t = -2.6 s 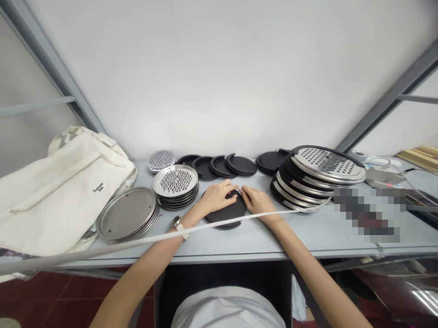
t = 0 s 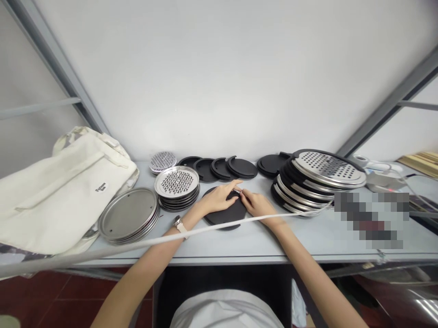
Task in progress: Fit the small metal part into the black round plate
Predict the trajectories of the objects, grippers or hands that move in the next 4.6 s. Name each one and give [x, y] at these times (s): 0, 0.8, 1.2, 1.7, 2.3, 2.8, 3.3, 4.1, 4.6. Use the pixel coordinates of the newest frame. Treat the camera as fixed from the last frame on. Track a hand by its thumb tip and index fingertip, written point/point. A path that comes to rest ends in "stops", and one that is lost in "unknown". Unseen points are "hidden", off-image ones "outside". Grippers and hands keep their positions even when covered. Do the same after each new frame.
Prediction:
left hand: [236, 198]/[245, 182] [236, 197]/[233, 194] [236, 197]/[236, 192] [237, 197]/[243, 194] [238, 197]/[242, 195] [238, 197]/[242, 195] [235, 197]/[231, 194] [236, 199]/[232, 199] [237, 199]/[232, 200]

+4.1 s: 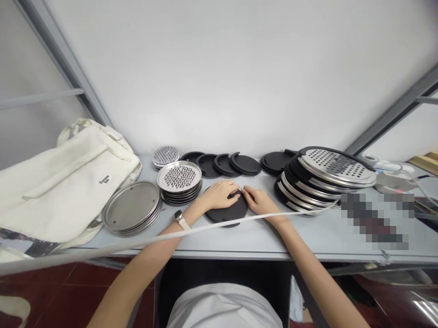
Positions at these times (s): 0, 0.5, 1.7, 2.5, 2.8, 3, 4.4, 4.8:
left hand: [239, 195]/[235, 196] [239, 195]/[234, 196] [239, 195]/[248, 183] [239, 194]/[248, 183] [239, 191]/[247, 184] stops
right hand: [243, 191]/[244, 199] [243, 191]/[243, 200] [243, 192]/[239, 197] [243, 191]/[243, 200] [243, 189]/[242, 198] [243, 189]/[244, 199] [243, 190]/[236, 184] [242, 189]/[237, 192]

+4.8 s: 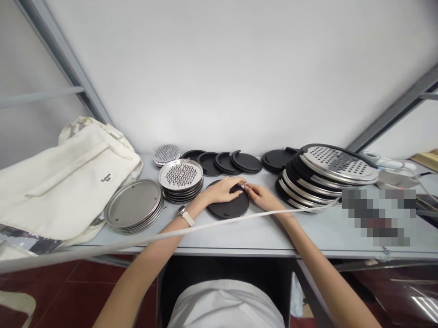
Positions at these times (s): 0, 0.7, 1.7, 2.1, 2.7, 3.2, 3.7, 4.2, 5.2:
right hand: [243, 187]/[238, 189] [244, 188]/[244, 196] [245, 188]/[247, 197] [246, 189]/[247, 197] [247, 191]/[246, 198] [247, 191]/[253, 199] [246, 190]/[252, 197] [244, 188]/[238, 191] [245, 188]/[247, 197]

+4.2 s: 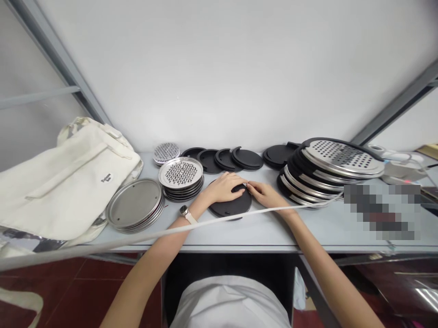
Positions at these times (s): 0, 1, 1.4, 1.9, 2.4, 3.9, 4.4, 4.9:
small metal part: [246, 185] [246, 183] [246, 182] [253, 195] [258, 202] [248, 178] [246, 184] [247, 184]
left hand: [244, 190]/[249, 186] [245, 190]/[250, 185] [245, 190]/[254, 181] [245, 190]/[252, 183] [245, 189]/[251, 183] [245, 187]/[237, 185] [242, 191]/[234, 191] [243, 191]/[234, 190]
right hand: [246, 185]/[239, 188] [246, 185]/[248, 194] [246, 185]/[249, 190] [254, 197]/[260, 201] [258, 202]/[264, 206] [248, 177]/[251, 183] [246, 185]/[252, 191] [247, 186]/[247, 186]

